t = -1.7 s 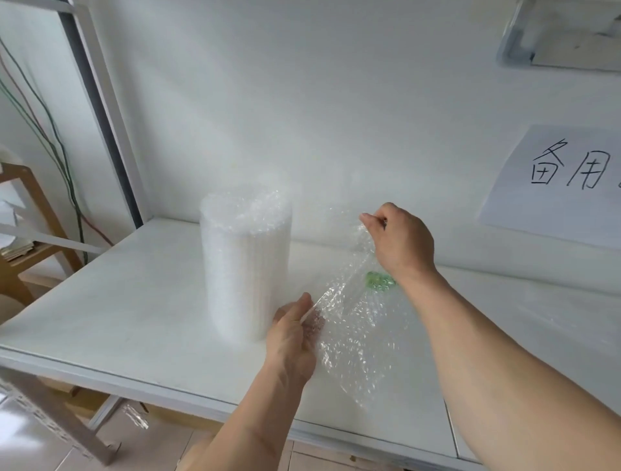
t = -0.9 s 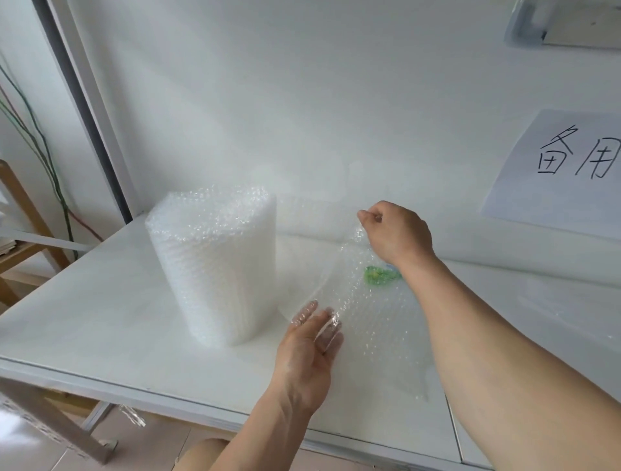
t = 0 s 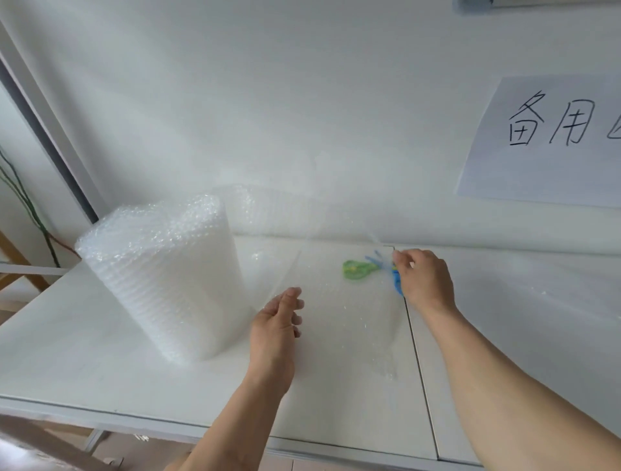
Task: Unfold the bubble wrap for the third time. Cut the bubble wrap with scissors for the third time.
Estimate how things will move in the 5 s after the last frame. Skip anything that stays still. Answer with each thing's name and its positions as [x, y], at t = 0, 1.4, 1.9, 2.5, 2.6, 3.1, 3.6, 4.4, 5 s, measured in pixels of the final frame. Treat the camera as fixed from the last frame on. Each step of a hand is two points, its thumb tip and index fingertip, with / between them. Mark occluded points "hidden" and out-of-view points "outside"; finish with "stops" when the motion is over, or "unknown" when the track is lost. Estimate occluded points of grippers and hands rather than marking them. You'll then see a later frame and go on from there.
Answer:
blue scissors: [391, 272] [376, 295] [341, 328] [339, 322] [339, 318] [339, 311] stops
left hand: [293, 291]/[302, 292] [309, 272]/[320, 280] [310, 263]/[323, 268] [319, 279]/[324, 280] [320, 281]/[324, 282] [328, 288]/[326, 290] [327, 288]/[327, 291] [329, 283]/[328, 298] [329, 283]/[331, 298]
right hand: [398, 252]/[398, 263] [367, 302]/[368, 305] [335, 326]/[334, 345] [332, 321]/[330, 337] [332, 317]/[330, 334] [331, 311]/[328, 325] [331, 310]/[327, 327] [334, 315]/[328, 326] [330, 307]/[325, 326]

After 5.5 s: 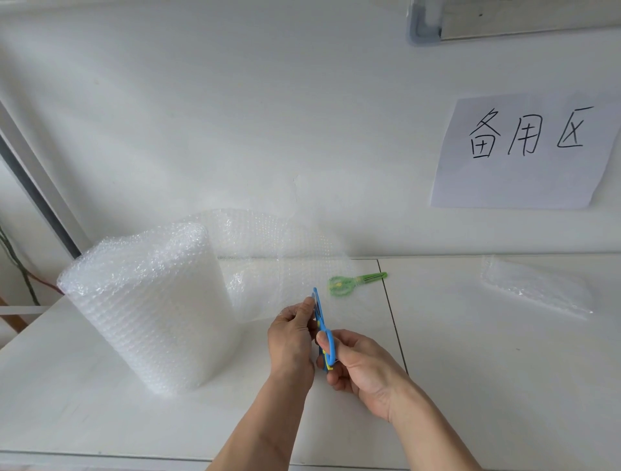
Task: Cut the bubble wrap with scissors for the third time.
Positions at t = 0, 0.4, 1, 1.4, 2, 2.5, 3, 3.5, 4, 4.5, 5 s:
blue scissors: [323, 328] [323, 326] [323, 323] [323, 325] [322, 328] [324, 325] [324, 324] [323, 322] [320, 318] stops
right hand: [313, 333]/[311, 345] [315, 331]/[309, 341] [315, 328]/[310, 338] [317, 326]/[310, 343] [314, 334]/[314, 348] [317, 331]/[312, 338] [318, 326]/[315, 341] [316, 319]/[318, 340] [314, 316]/[314, 337] [313, 312]/[312, 335] [311, 311]/[307, 332]

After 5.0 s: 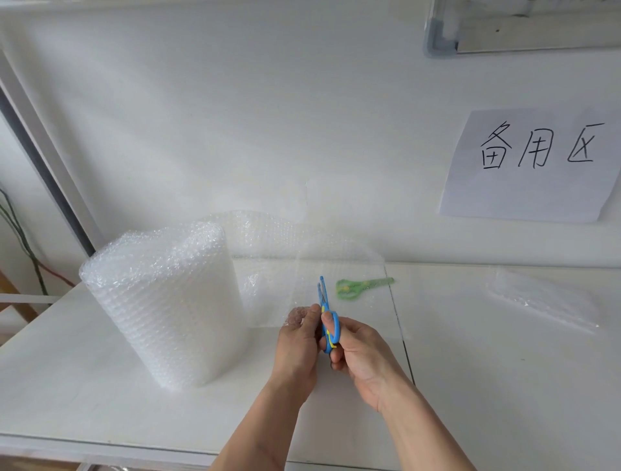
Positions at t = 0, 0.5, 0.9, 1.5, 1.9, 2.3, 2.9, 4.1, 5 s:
blue scissors: [327, 315] [324, 307] [314, 305] [321, 304] [323, 300] [327, 297] [336, 286] [341, 256] [353, 235]
left hand: [320, 310]/[323, 320] [315, 305]/[330, 318] [315, 309]/[320, 324] [321, 313]/[323, 327] [317, 313]/[319, 326] [322, 316]/[323, 324] [324, 313]/[325, 324] [327, 319]/[328, 330] [331, 321]/[331, 336]
right hand: [320, 312]/[316, 332] [321, 303]/[317, 324] [314, 305]/[311, 330] [320, 296]/[325, 319] [320, 291]/[328, 312] [323, 291]/[331, 308] [329, 278]/[331, 297] [341, 252]/[350, 272] [350, 232]/[355, 252]

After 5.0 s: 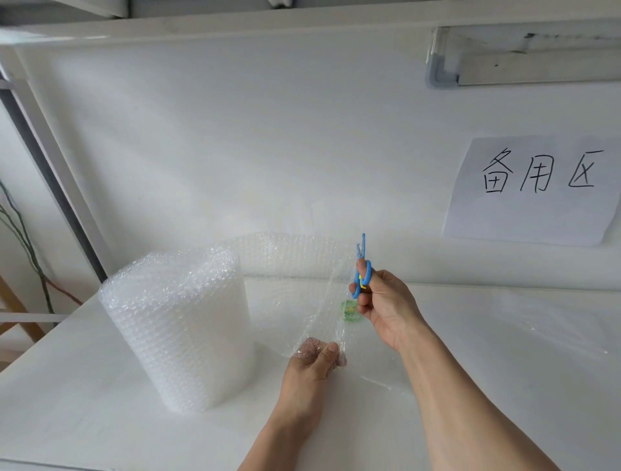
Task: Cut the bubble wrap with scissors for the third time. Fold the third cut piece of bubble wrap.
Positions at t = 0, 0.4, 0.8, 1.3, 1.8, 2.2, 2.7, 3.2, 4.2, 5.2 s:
blue scissors: [362, 269] [368, 253] [376, 284] [411, 330] [404, 321] [390, 337] stops
small sheet of bubble wrap: hidden [378, 341] [373, 347] [373, 373] [378, 385] [384, 385] [369, 408] [386, 408] [370, 405] [363, 411]
left hand: [337, 346]/[338, 361] [338, 347]/[337, 362] [331, 338]/[331, 357] [337, 356]/[327, 362] [367, 368]/[354, 359] [359, 351]/[360, 372] [346, 407]/[357, 401] [345, 398]/[342, 408] [343, 397]/[329, 357] [346, 408]/[333, 365]
right hand: [356, 257]/[361, 276] [362, 244]/[368, 260] [366, 289]/[380, 296] [418, 343]/[430, 345] [420, 330]/[417, 329] [406, 379]/[394, 379] [446, 380]/[402, 379] [439, 380]/[399, 390] [390, 377]/[410, 395] [382, 426]/[378, 383]

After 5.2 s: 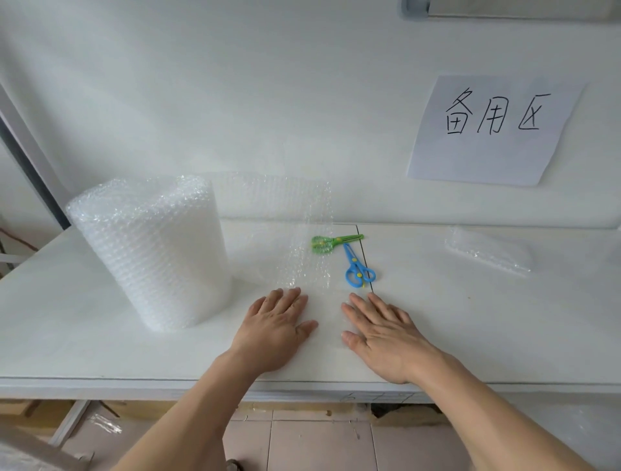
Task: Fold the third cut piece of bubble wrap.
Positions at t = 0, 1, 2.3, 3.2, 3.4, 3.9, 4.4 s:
small sheet of bubble wrap: [330, 321] [326, 326] [451, 294] [490, 245] stops
left hand: [316, 319]/[305, 288] [318, 324]/[301, 292] [418, 285]/[395, 280] [471, 223]/[461, 215] [477, 227]/[468, 221] [471, 229]/[450, 229] [468, 241]/[453, 242]
right hand: [346, 330]/[344, 300] [340, 326]/[372, 298] [489, 304]/[502, 302] [523, 247]/[540, 245] [515, 248]/[531, 246] [523, 248]/[532, 251] [512, 258]/[527, 256]

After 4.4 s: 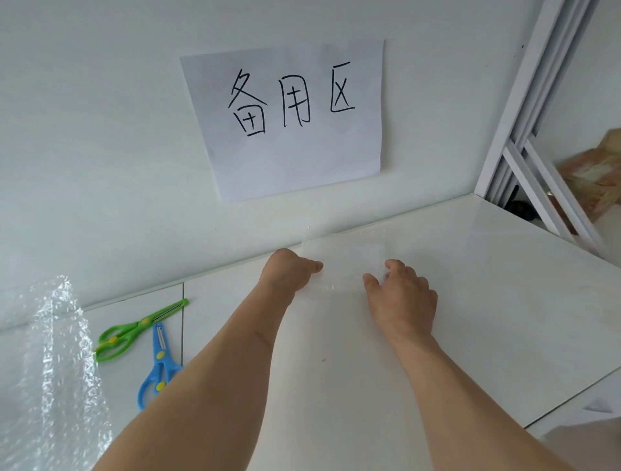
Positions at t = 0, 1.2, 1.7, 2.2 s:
small sheet of bubble wrap: [344, 266] [321, 265] [320, 263] [312, 269]
left hand: [321, 264]/[301, 273] [313, 285]/[309, 267] [314, 279]/[310, 275] [293, 267]/[288, 253]
right hand: [372, 273]/[390, 261] [332, 282]/[330, 258] [337, 268]/[333, 265] [324, 262]/[322, 245]

